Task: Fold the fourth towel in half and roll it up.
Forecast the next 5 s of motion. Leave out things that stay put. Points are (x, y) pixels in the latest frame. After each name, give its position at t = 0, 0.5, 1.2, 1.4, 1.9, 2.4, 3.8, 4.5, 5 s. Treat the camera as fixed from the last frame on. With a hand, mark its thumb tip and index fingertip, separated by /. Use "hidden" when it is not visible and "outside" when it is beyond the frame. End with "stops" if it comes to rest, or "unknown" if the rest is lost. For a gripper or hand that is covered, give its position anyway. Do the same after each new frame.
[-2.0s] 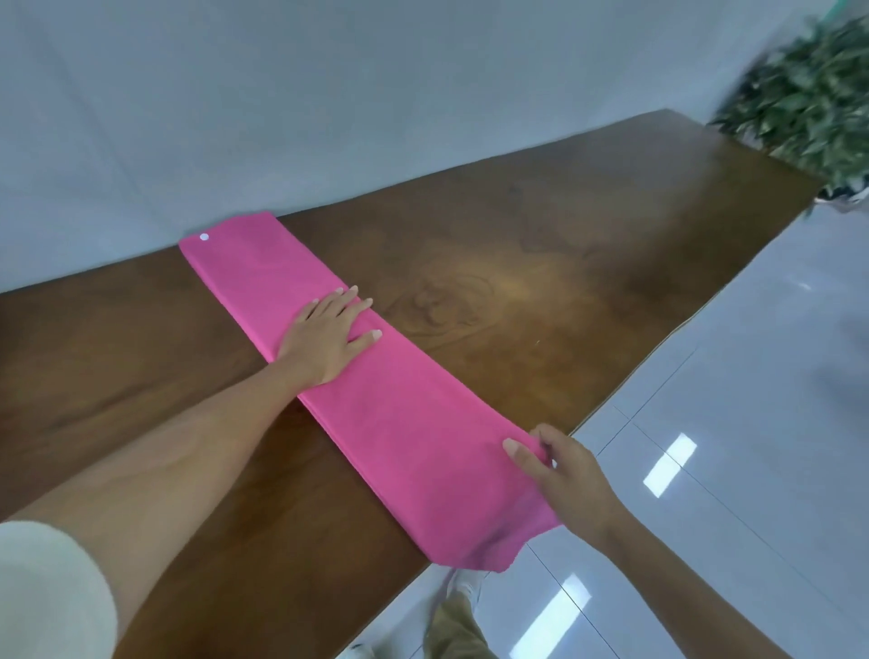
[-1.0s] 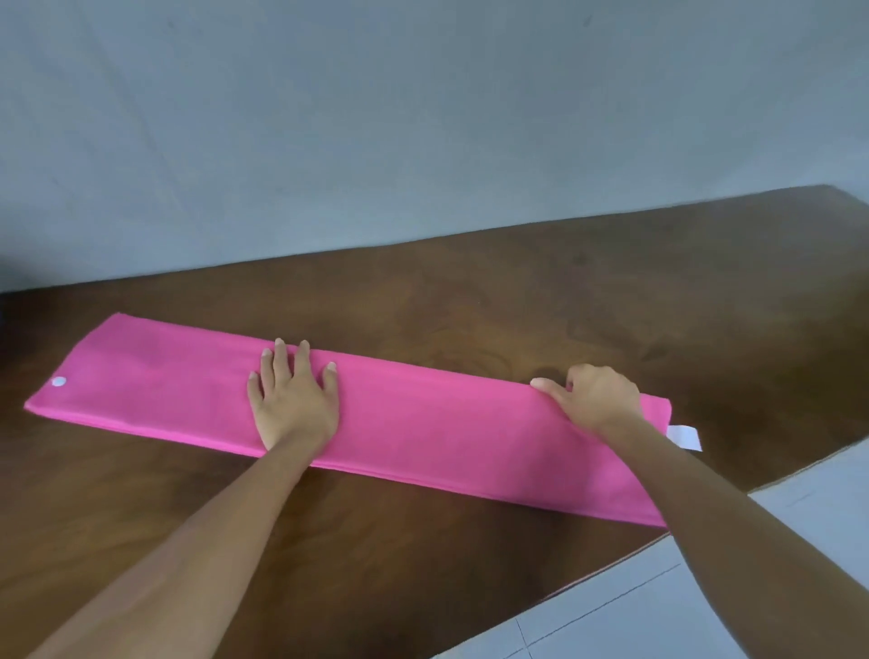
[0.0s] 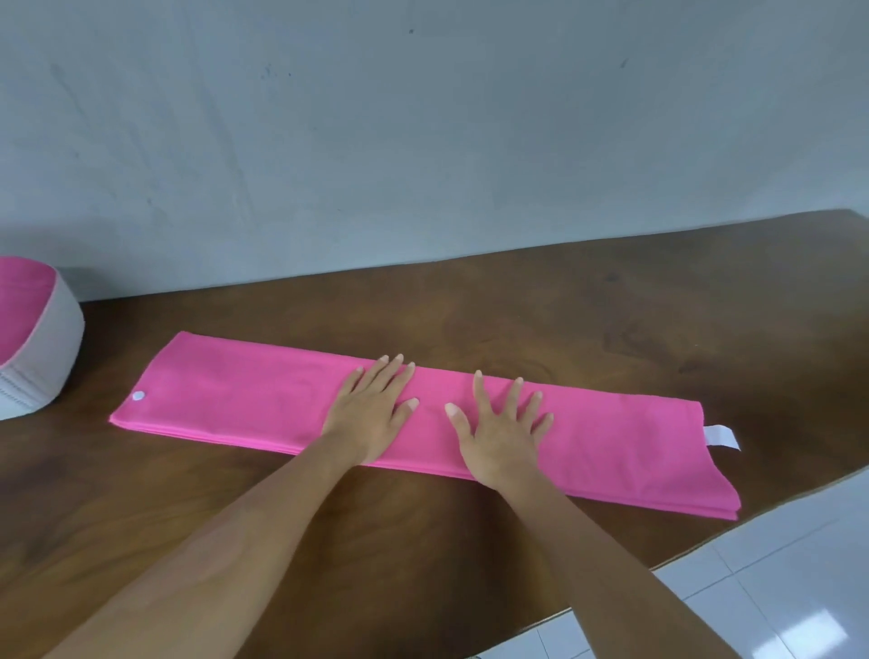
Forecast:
bright pink towel: (421, 420) (421, 420) (421, 420) (421, 420) (421, 420) (421, 420) (421, 420) (421, 420) (470, 433)
left hand: (413, 395)/(410, 359) (281, 373)/(264, 339) (297, 370)/(277, 334) (383, 390)/(371, 355) (492, 415)/(475, 375) (504, 417)/(478, 374) (570, 548)/(494, 513) (627, 516)/(584, 521) (752, 441)/(691, 445)
right hand: (454, 402)/(484, 370) (436, 407)/(472, 372) (445, 404)/(472, 372) (454, 406)/(475, 375) (559, 438)/(573, 394) (655, 450)/(658, 402) (682, 432)/(666, 386) (736, 418)/(664, 391) (747, 395)/(702, 393)

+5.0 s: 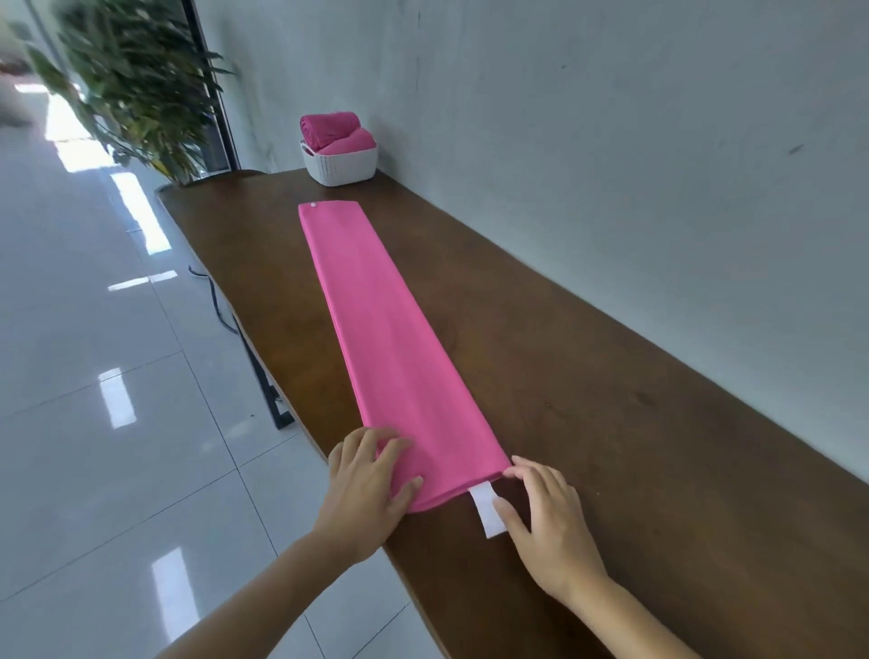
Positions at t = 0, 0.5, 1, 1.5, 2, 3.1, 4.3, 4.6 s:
left hand: (422, 471)/(411, 441) (451, 489)/(444, 481) (445, 468)/(438, 472) (423, 473)/(412, 478) (414, 467)/(395, 476) (410, 474)/(396, 475) (401, 475)/(389, 470) (390, 457)/(380, 463)
right hand: (499, 493)/(499, 475) (493, 470)/(474, 464) (477, 477)/(476, 457) (472, 464)/(485, 451) (477, 444)/(484, 440) (480, 450)/(480, 447) (477, 464)/(480, 445) (469, 443)/(476, 439)

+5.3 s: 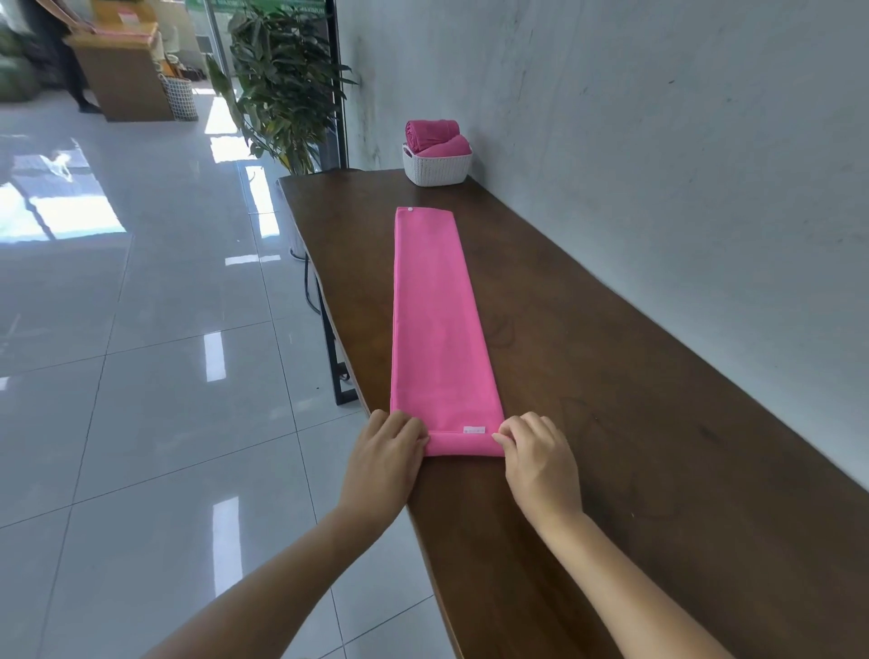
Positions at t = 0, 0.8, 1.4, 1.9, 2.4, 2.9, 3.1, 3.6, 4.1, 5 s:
bright pink towel: (437, 336) (438, 333) (436, 334) (437, 335) (434, 351) (434, 347) (434, 345) (431, 358) (429, 358) (427, 365)
left hand: (421, 435)/(416, 444) (421, 414)/(412, 423) (415, 432)/(410, 408) (413, 413)/(402, 411) (407, 413)/(385, 423) (416, 436)/(401, 412) (413, 422)/(400, 406) (407, 422)/(394, 420) (406, 409)/(394, 405) (413, 410)/(376, 421)
right hand: (500, 436)/(504, 435) (497, 418)/(496, 431) (492, 400)/(506, 413) (490, 428)/(501, 413) (494, 424)/(498, 434) (490, 399)/(510, 437) (491, 396)/(500, 406) (479, 431)/(489, 421) (480, 409)/(492, 418) (473, 421)/(483, 413)

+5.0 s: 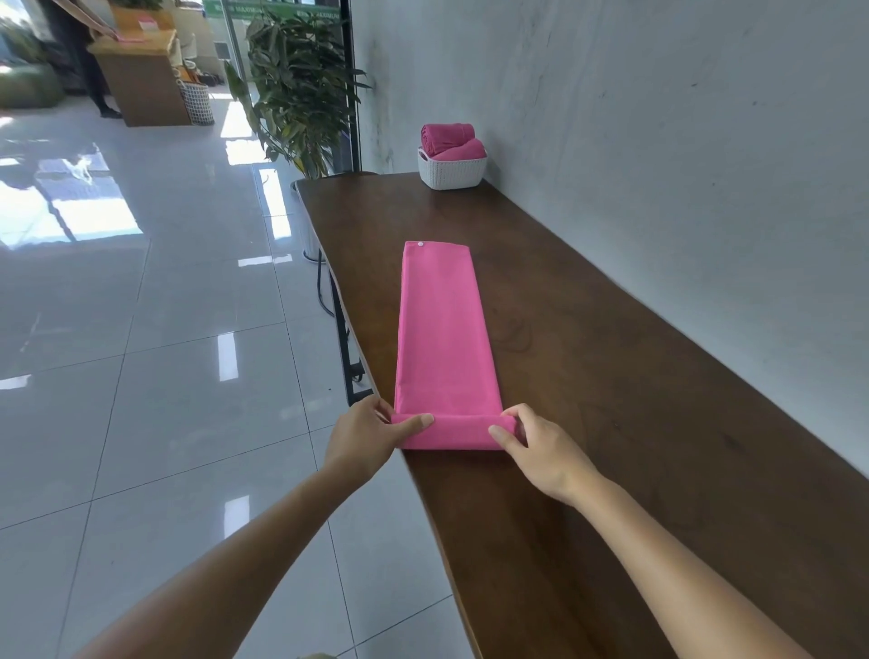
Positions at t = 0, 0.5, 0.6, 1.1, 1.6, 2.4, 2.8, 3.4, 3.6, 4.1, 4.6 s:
bright pink towel: (447, 370) (445, 376) (445, 374) (446, 371) (447, 388) (446, 374) (445, 365) (440, 346) (437, 340) (436, 329) (433, 314)
left hand: (433, 414)/(395, 424) (430, 422)/(405, 412) (433, 435)/(413, 410) (428, 431)/(416, 406) (426, 423)/(410, 426) (419, 410)/(405, 396) (420, 383)/(400, 388) (420, 398)/(410, 361) (417, 381)/(409, 354) (411, 336)/(403, 338) (417, 337)/(412, 313)
right hand: (493, 426)/(502, 418) (494, 418)/(509, 434) (495, 409)/(511, 439) (493, 417)/(498, 408) (497, 431)/(503, 437) (502, 390)/(498, 395) (492, 407)/(492, 386) (486, 359)/(494, 386) (484, 346)/(494, 368) (476, 340)/(481, 336) (474, 310)/(479, 341)

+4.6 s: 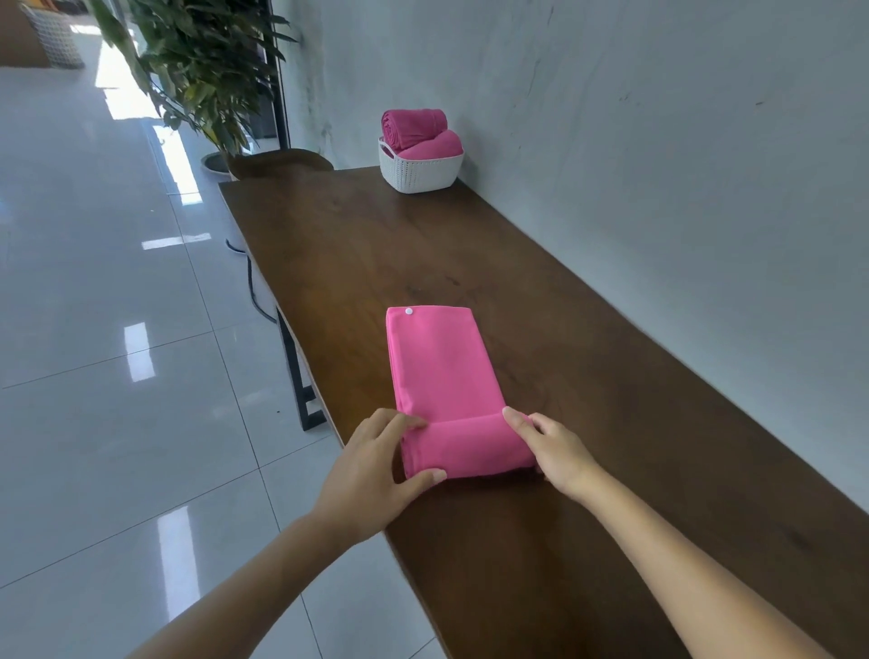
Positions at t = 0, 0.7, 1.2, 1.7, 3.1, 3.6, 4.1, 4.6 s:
bright pink towel: (455, 414) (449, 402) (451, 383) (449, 385) (453, 400) (458, 420) (466, 403) (466, 395)
left hand: (447, 469)/(428, 418) (426, 408)/(409, 405) (434, 402)/(420, 368) (421, 406)/(409, 371) (426, 410)/(412, 376) (431, 394)/(413, 414) (458, 415)/(461, 383) (461, 430)/(460, 363)
right hand: (510, 407)/(509, 435) (496, 414)/(502, 385) (490, 372)/(496, 386) (489, 377)/(491, 370) (496, 380)/(498, 380) (499, 418)/(503, 399) (501, 376)/(501, 400) (483, 416)/(504, 394)

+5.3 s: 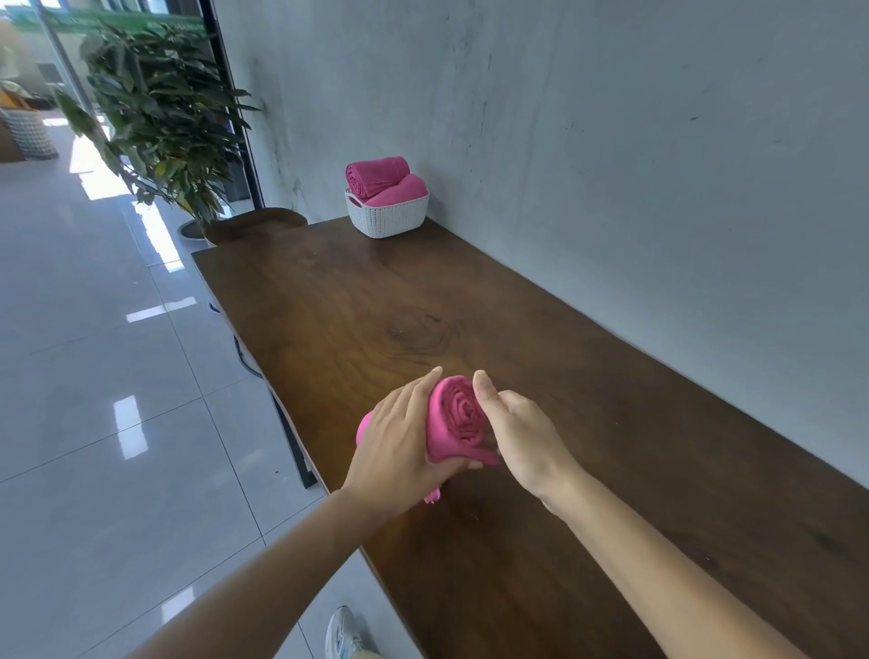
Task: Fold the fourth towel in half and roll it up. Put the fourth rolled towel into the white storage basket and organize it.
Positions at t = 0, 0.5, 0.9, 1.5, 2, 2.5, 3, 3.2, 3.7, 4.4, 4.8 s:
bright pink towel: (432, 432) (412, 431) (410, 424) (399, 426) (380, 438) (377, 448) (343, 421) (312, 385) (273, 321) (200, 281) (148, 267)
left hand: (489, 460)/(449, 374) (457, 418)/(410, 369) (448, 403)/(401, 361) (424, 392)/(387, 362) (394, 387)/(368, 369) (394, 399)/(370, 374) (367, 376)/(358, 353) (325, 331)/(339, 329) (270, 265)/(298, 282) (188, 311)/(212, 276) (135, 287)/(169, 252)
right hand: (482, 371)/(466, 409) (463, 386)/(446, 410) (433, 452)/(443, 451) (456, 446)/(443, 456) (515, 410)/(495, 401) (478, 400)/(509, 374) (417, 361)/(410, 351) (335, 343)/(365, 321) (292, 292)/(316, 276) (203, 246)/(241, 237) (140, 250)/(160, 239)

